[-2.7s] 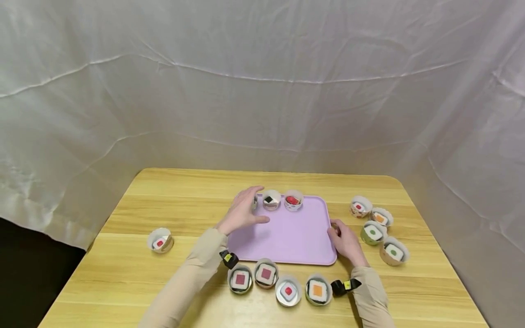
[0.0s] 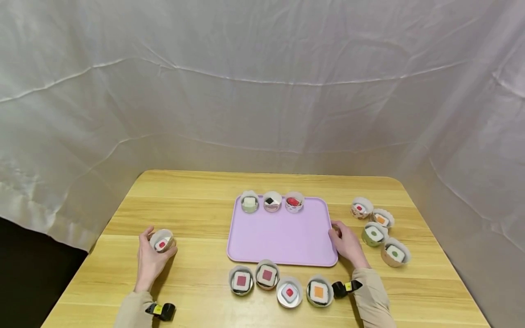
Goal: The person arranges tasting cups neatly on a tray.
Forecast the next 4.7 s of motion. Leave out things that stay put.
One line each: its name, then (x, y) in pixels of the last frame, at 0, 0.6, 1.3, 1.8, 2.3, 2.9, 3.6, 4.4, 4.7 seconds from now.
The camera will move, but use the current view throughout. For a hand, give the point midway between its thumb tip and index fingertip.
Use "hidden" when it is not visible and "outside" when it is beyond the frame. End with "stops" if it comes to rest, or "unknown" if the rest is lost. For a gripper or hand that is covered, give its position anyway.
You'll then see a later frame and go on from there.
paper cup with red-centered sushi roll: (162, 241) (164, 239) (178, 231) (194, 227) (212, 223) (227, 222) (247, 222) (268, 216) (275, 207)
left hand: (164, 238) (165, 236) (181, 230) (198, 226) (216, 222) (232, 221) (253, 222) (273, 216) (279, 209)

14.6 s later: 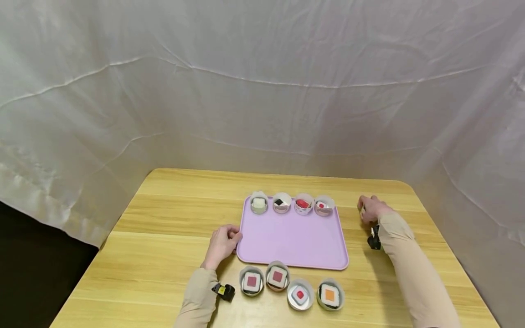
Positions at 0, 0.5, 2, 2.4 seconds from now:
patterned paper cup with red-centered sushi roll: (368, 210) (367, 209) (351, 195) (336, 194)
right hand: (366, 216) (362, 213) (345, 194) (331, 194)

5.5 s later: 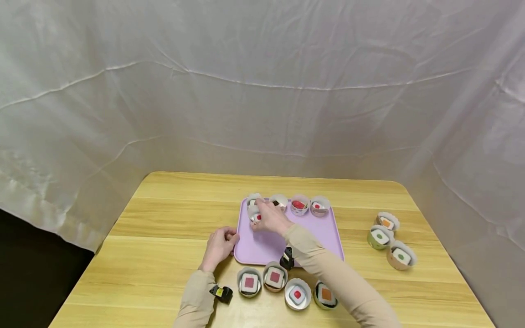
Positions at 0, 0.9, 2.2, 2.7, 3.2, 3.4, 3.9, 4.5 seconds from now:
right hand: (255, 218) (254, 223) (254, 222) (254, 223) (255, 222) (255, 221) (260, 218) (277, 215)

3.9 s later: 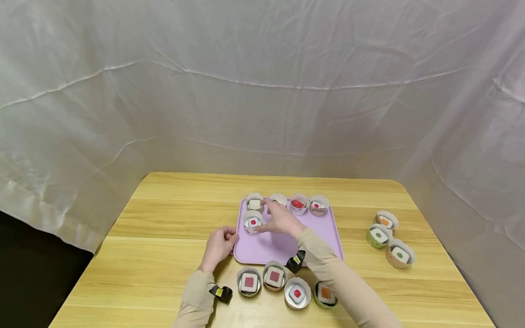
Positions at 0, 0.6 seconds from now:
right hand: (259, 217) (277, 214)

